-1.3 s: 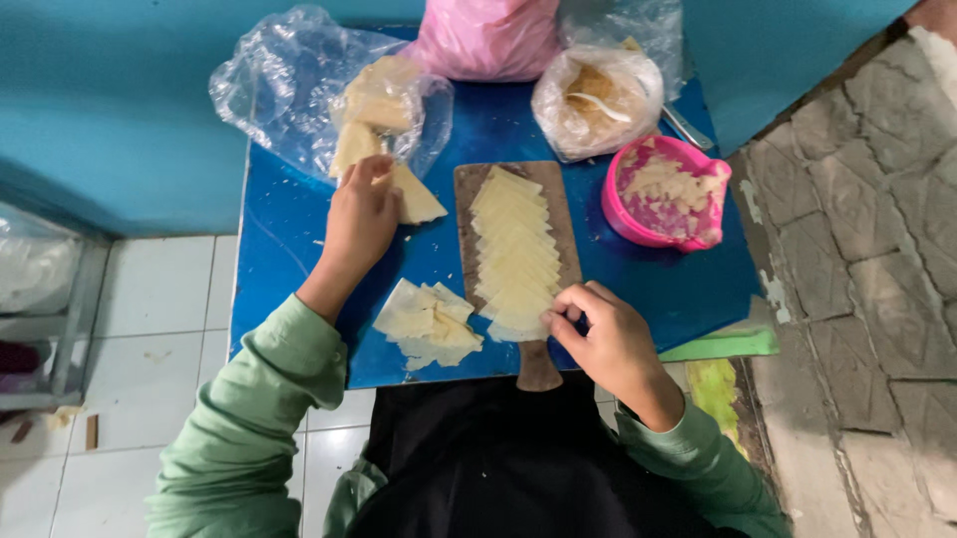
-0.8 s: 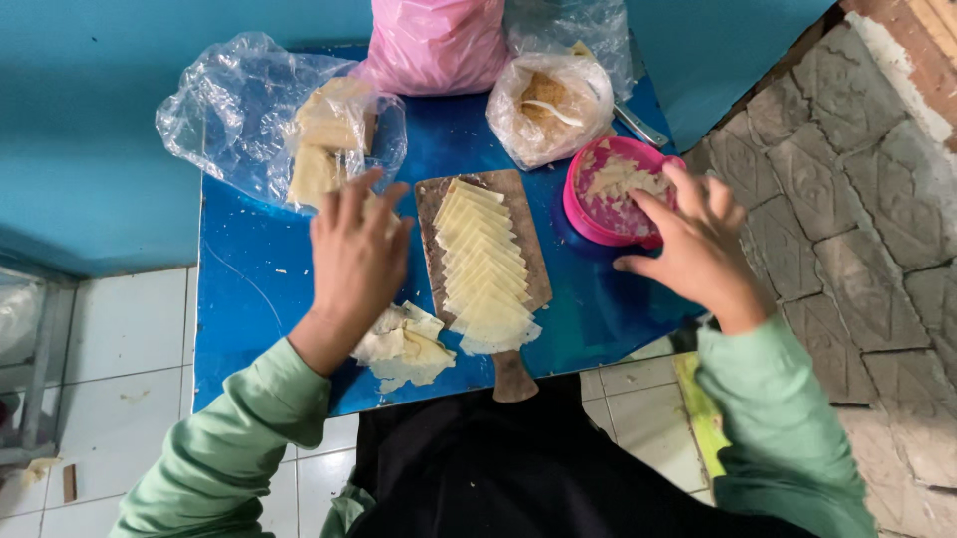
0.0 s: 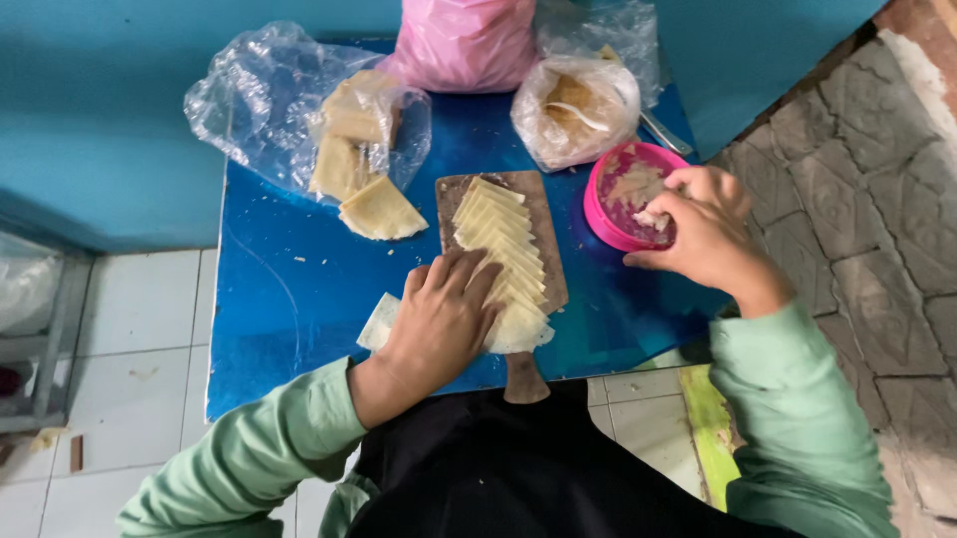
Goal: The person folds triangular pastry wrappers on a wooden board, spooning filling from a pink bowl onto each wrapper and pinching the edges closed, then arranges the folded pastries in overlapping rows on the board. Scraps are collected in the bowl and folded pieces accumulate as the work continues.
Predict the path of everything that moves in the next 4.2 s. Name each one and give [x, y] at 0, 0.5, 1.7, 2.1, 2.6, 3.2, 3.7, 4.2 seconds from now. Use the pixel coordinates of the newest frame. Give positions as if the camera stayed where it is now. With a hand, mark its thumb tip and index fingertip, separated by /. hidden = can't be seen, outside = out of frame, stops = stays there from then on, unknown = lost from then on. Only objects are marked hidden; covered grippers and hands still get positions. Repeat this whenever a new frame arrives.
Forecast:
left hand: [496, 307]/[496, 262] [489, 309]/[484, 262] [490, 323]/[476, 266] stops
right hand: [632, 266]/[651, 219] [644, 262]/[646, 231] [556, 321]/[506, 300] [561, 317]/[515, 301] [554, 251]/[495, 241] [566, 245]/[517, 230] [537, 201]/[479, 190] [652, 268]/[639, 232]

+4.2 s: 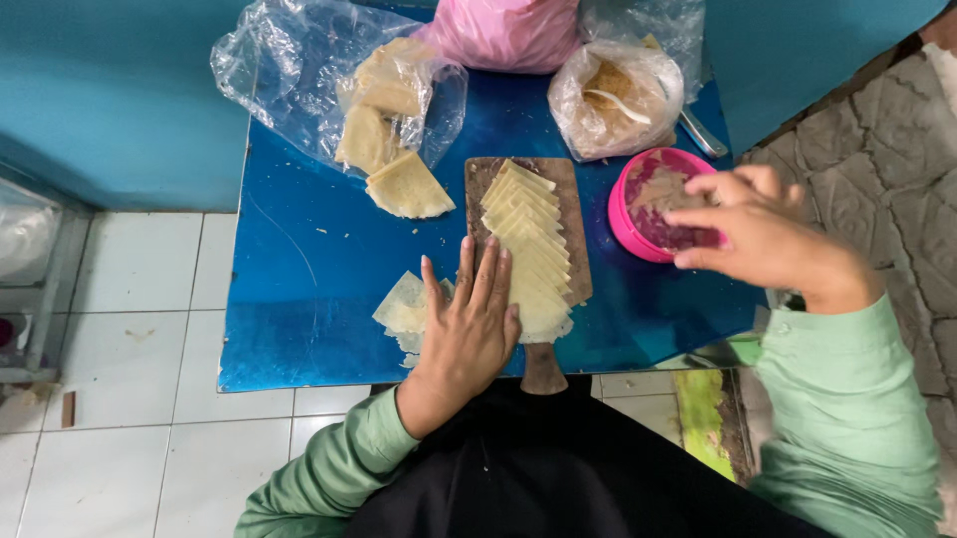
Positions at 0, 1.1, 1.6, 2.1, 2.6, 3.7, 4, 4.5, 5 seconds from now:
right hand: [684, 267]/[674, 229] [665, 252]/[665, 238] [596, 311]/[537, 297] [587, 285]/[525, 271] [586, 278]/[527, 263] [571, 236]/[547, 223] [585, 241]/[513, 244] [569, 154]/[512, 144] [562, 162]/[512, 140]

